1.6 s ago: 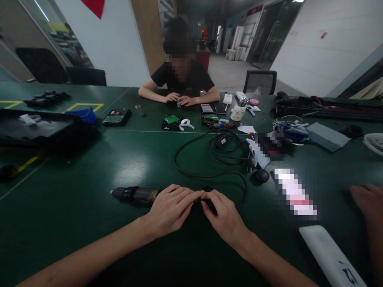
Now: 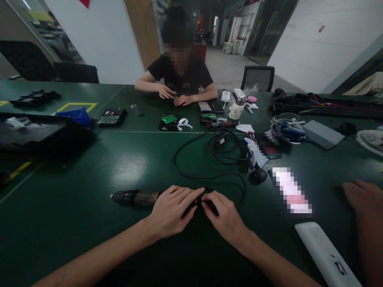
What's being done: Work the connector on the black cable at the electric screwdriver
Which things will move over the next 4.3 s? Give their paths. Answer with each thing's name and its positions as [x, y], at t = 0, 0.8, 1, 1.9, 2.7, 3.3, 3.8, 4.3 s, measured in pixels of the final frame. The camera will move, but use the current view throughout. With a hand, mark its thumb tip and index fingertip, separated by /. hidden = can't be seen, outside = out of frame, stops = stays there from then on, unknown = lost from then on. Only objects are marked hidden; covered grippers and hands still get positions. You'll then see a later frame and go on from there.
left hand: [195, 205]/[204, 189] [195, 204]/[204, 189] [194, 208]/[204, 191] [193, 208]/[203, 194] [193, 208]/[204, 195] [194, 207]/[204, 194] [193, 207]/[204, 194] [194, 209]/[201, 196]

